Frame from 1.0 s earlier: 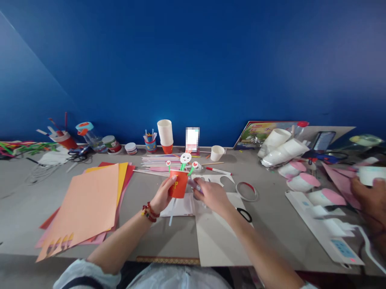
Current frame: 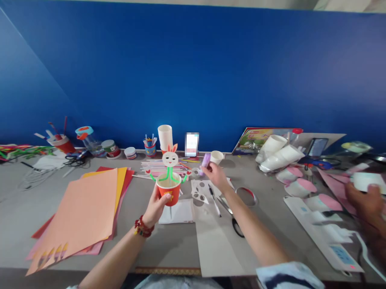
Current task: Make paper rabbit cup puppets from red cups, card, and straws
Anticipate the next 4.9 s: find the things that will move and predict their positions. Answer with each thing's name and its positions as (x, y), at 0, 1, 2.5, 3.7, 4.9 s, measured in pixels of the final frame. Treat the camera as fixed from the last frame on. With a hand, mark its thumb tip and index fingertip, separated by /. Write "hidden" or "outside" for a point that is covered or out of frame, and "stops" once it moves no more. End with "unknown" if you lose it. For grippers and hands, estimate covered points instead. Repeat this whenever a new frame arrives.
red cup rabbit puppet: (169, 189) (174, 193) (174, 193) (174, 194) (184, 187)
left hand: (170, 193)/(169, 180) (176, 198)/(174, 183) (179, 200)/(173, 181) (177, 198)/(174, 185) (188, 209)/(183, 183)
right hand: (200, 167)/(202, 168) (191, 199)/(187, 197) (178, 219)/(178, 224) (177, 220)/(176, 225) (184, 214)/(182, 216)

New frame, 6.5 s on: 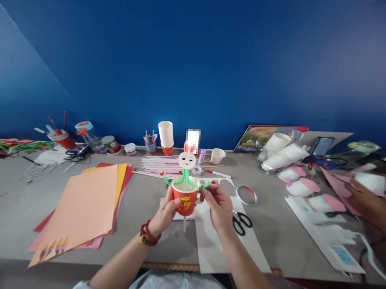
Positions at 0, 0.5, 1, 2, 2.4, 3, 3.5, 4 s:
red cup rabbit puppet: (185, 195) (186, 196) (186, 196) (180, 190) (177, 186) (173, 183) (172, 179) (177, 180)
black-handled scissors: (238, 219) (238, 219) (238, 219) (238, 219) (235, 214) (243, 222) (210, 222) (198, 217)
left hand: (179, 197)/(183, 182) (180, 199)/(183, 182) (178, 199)/(181, 184) (176, 191)/(178, 180) (178, 192)/(177, 178) (174, 184)/(174, 174) (174, 181)/(170, 167) (177, 183)/(175, 171)
right hand: (203, 189)/(205, 190) (202, 191)/(203, 192) (203, 191)/(203, 192) (199, 195)/(198, 194) (234, 213)/(237, 212) (247, 224)/(251, 227) (210, 234)/(216, 225) (201, 231)/(206, 221)

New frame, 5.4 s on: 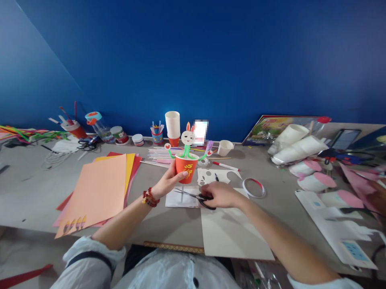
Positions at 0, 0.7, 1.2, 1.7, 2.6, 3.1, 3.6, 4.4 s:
red cup rabbit puppet: (186, 168) (177, 156) (180, 157) (179, 157) (175, 152) (163, 151) (183, 176) (188, 182)
black-handled scissors: (201, 198) (194, 181) (195, 183) (196, 186) (203, 182) (204, 203) (203, 205) (200, 206)
left hand: (186, 171)/(186, 159) (176, 160)/(177, 148) (181, 162)/(181, 149) (181, 162)/(180, 149) (177, 157)/(174, 144) (163, 156)/(160, 141) (183, 184)/(183, 167) (186, 189)/(187, 172)
right hand: (203, 204)/(208, 200) (194, 184)/(200, 182) (193, 191)/(202, 186) (194, 194)/(203, 189) (203, 185)/(208, 184) (207, 210)/(211, 207) (208, 211)/(208, 204) (188, 202)/(188, 206)

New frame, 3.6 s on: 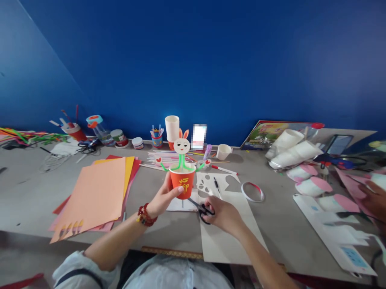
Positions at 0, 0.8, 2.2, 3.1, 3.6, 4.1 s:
red cup rabbit puppet: (182, 180) (187, 185) (187, 187) (184, 182) (168, 166) (152, 155)
black-handled scissors: (201, 209) (199, 209) (196, 211) (195, 212) (193, 203) (199, 211)
left hand: (182, 187)/(183, 171) (185, 193)/(186, 175) (186, 194)/(185, 176) (182, 189)/(180, 170) (168, 172)/(168, 160) (152, 162)/(150, 152)
right hand: (207, 215)/(207, 209) (187, 206)/(187, 210) (187, 209)/(187, 213) (183, 209)/(186, 211) (192, 206)/(193, 205) (202, 206)/(201, 207)

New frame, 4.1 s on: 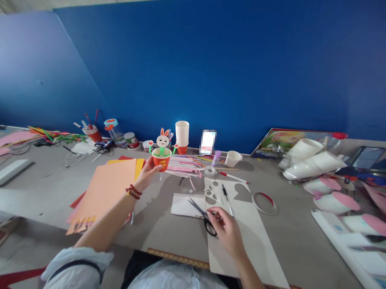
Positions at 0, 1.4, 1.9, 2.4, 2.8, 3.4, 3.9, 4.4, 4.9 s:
red cup rabbit puppet: (162, 158) (151, 138) (154, 143) (156, 162) (158, 176) (156, 162) (154, 160) (157, 125) (163, 134)
left hand: (161, 165)/(160, 154) (152, 142)/(150, 138) (155, 147)/(153, 142) unknown
right hand: (209, 213)/(208, 213) (219, 213)/(218, 216) (221, 213)/(220, 216) (216, 214)/(215, 218) (216, 215)/(215, 218) (216, 214)/(216, 219) (205, 196)/(203, 199) (203, 202)/(202, 205) (207, 205)/(205, 208)

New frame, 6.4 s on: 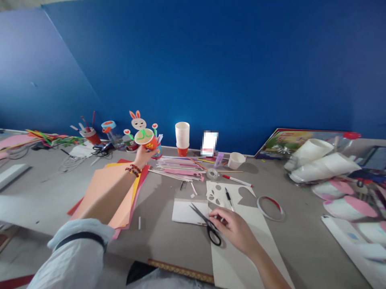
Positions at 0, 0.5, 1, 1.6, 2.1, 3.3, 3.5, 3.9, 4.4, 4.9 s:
red cup rabbit puppet: (146, 140) (145, 147) (145, 153) (139, 154) (155, 153) (203, 192) (203, 195) (200, 191) (180, 177) (159, 159)
blue and red cup of straw pieces: (157, 152) (156, 157) (155, 162) (155, 164) hidden (157, 144) (165, 144) (167, 144) (167, 144) hidden
short white paper cup: (236, 161) (236, 161) (236, 161) (236, 161) (236, 161) (236, 161) (236, 161) (236, 161) (236, 161) (223, 180)
right hand: (211, 216)/(209, 219) (213, 223)/(212, 226) (214, 223)/(214, 227) (214, 223)/(213, 227) (206, 214)/(206, 206) (202, 210)/(206, 191) (203, 213)/(207, 192) (201, 207)/(202, 188) (232, 166)/(248, 153) (219, 185)/(225, 170)

